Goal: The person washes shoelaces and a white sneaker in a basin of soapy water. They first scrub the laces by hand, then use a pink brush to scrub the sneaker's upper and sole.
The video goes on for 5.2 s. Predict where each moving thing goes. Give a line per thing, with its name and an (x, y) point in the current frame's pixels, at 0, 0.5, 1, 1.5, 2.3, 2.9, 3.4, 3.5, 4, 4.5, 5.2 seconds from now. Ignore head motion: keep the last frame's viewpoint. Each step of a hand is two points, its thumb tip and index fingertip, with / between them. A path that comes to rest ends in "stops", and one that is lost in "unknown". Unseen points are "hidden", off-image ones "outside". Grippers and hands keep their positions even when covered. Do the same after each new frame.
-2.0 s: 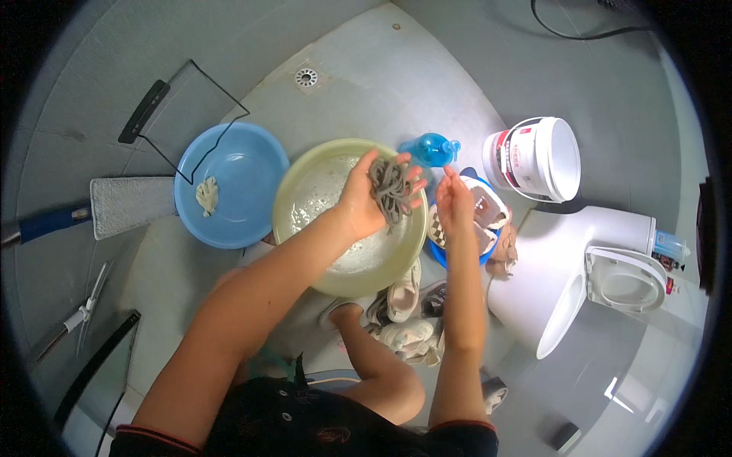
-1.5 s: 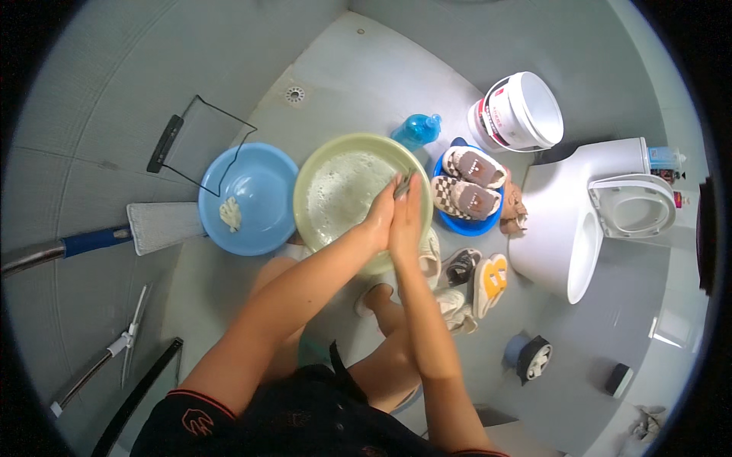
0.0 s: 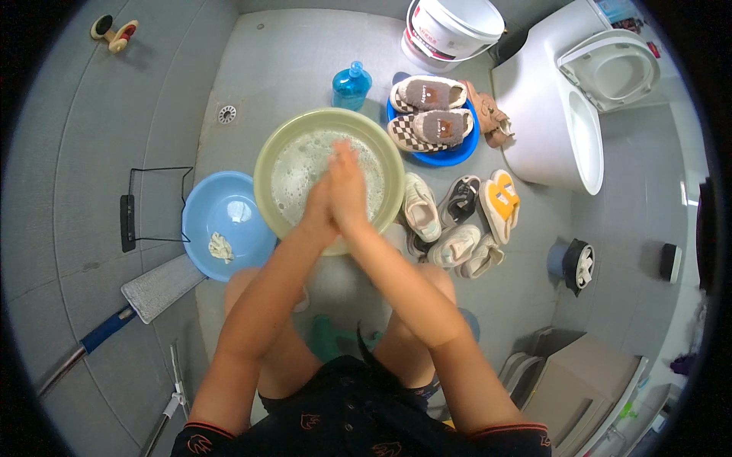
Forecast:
gray shoelaces: hidden (313, 168) (326, 151) (327, 169) (329, 202) (351, 196) (347, 193) (346, 193) (343, 190) hidden hidden
left hand: (331, 165)/(347, 161) (309, 147)/(320, 143) (331, 160)/(346, 159) (324, 163)/(347, 161) (316, 121)/(337, 112) (346, 165)/(359, 156) (324, 152)/(330, 140) (313, 147)/(327, 139) (333, 162)/(348, 153) (312, 148)/(326, 144) (330, 167)/(343, 161)
right hand: (332, 161)/(341, 141) (315, 171)/(324, 151) (339, 149)/(339, 138) (326, 159)/(327, 143) (324, 159)/(318, 157) (351, 140)/(353, 126) (306, 174)/(315, 143) (315, 170)/(326, 143) (352, 140)/(354, 129) (320, 167)/(330, 148) (335, 160)/(340, 142)

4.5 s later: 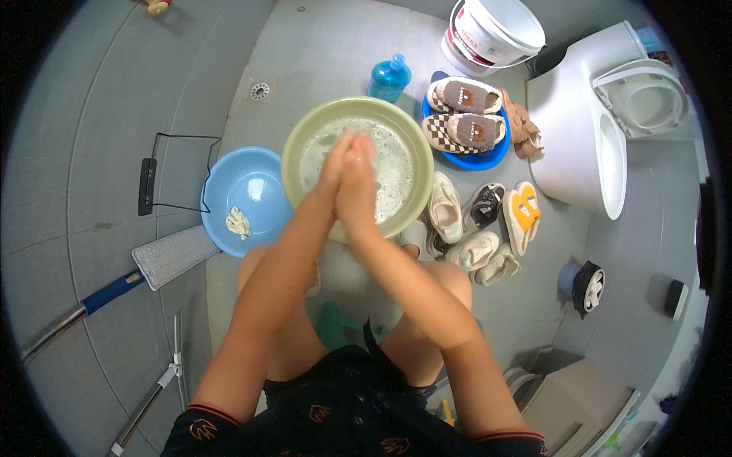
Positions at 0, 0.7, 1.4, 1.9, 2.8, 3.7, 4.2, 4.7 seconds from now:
left hand: (353, 132)/(367, 130) (369, 153)/(381, 150) (378, 155)/(389, 145) (375, 157)/(380, 141) (371, 148)/(388, 144) (370, 147)/(384, 139) (352, 131)/(371, 127) (353, 135)/(367, 133)
right hand: (360, 152)/(370, 134) (375, 147)/(381, 130) (391, 134)/(399, 121) (359, 153)/(367, 132) (376, 149)/(391, 132) (392, 127)/(403, 116) (360, 151)/(368, 129) (357, 145)/(368, 129)

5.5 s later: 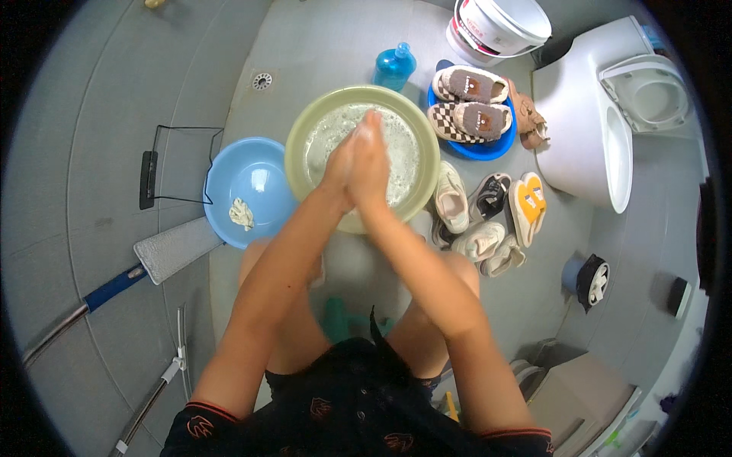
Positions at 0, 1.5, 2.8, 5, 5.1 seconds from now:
gray shoelaces: hidden hidden (368, 148) (370, 118) (369, 118)
left hand: (358, 129)/(371, 124) (334, 114)/(353, 106) (353, 114)/(369, 121) (342, 95)/(364, 99) (338, 93)/(363, 97)
right hand: (362, 142)/(370, 117) (340, 147)/(351, 122) (386, 108)/(383, 105) (389, 108)/(383, 101) (395, 109)/(388, 102)

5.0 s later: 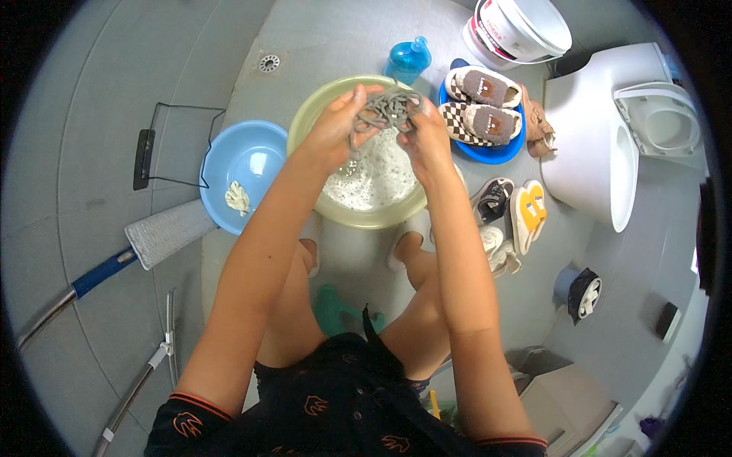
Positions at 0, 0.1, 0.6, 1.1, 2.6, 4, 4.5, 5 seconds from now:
gray shoelaces: (387, 112) (385, 111) hidden hidden (406, 68) (388, 121) (387, 124) (387, 127)
left hand: (361, 85)/(382, 92) (356, 82)/(381, 90) (340, 95)/(341, 97) (342, 100)/(349, 100) (348, 105)/(360, 115) (370, 90)/(396, 107) (358, 159)/(364, 139) (359, 162)/(365, 152)
right hand: (407, 104)/(402, 96) (413, 106)/(406, 97) (412, 156)/(419, 150) (349, 145)/(351, 142) (429, 56)/(411, 55) (381, 117)/(386, 103) (393, 158)/(393, 151) (385, 161)/(383, 159)

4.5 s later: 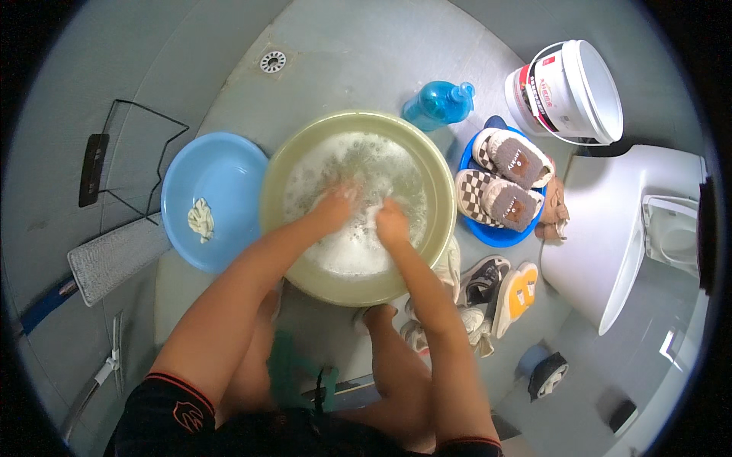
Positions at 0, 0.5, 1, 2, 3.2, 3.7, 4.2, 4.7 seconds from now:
gray shoelaces: (390, 199) (389, 200) (388, 200) hidden (392, 228) (376, 242) (361, 232) (230, 180)
left hand: (347, 205)/(359, 182) (346, 210)/(357, 199) (353, 171)/(363, 169) (357, 182)/(361, 165) (361, 184)/(379, 186) (365, 199)/(396, 212) (374, 198)/(394, 200) (229, 163)/(222, 164)
right hand: (387, 209)/(390, 201) (377, 214)/(376, 210) (393, 206)/(395, 182) (403, 205)/(408, 201) (420, 191)/(400, 190) (408, 199)/(389, 211) (371, 202)/(392, 177) (386, 221)/(402, 203)

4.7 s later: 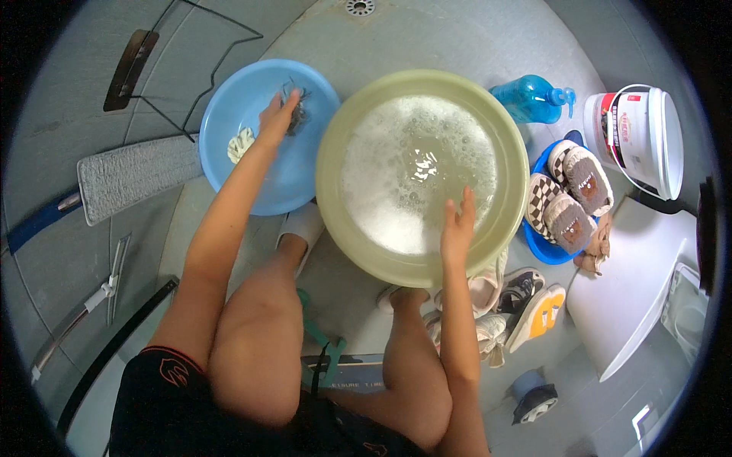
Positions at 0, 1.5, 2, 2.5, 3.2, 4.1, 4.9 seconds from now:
beige shoelaces: hidden (502, 203) (462, 195) (451, 191) (500, 215) (524, 270) (440, 192)
left hand: (295, 95)/(285, 96) (412, 154)/(422, 159) (457, 157)/(485, 179) (463, 184)/(467, 184) (426, 157)/(437, 167) (454, 159)/(469, 177) (455, 159)/(466, 175)
right hand: (451, 203)/(469, 190) (508, 216)/(511, 189) (472, 228)/(479, 197) (460, 220)/(484, 188) (503, 207)/(506, 195) (567, 302)/(576, 268) (456, 207)/(466, 183)

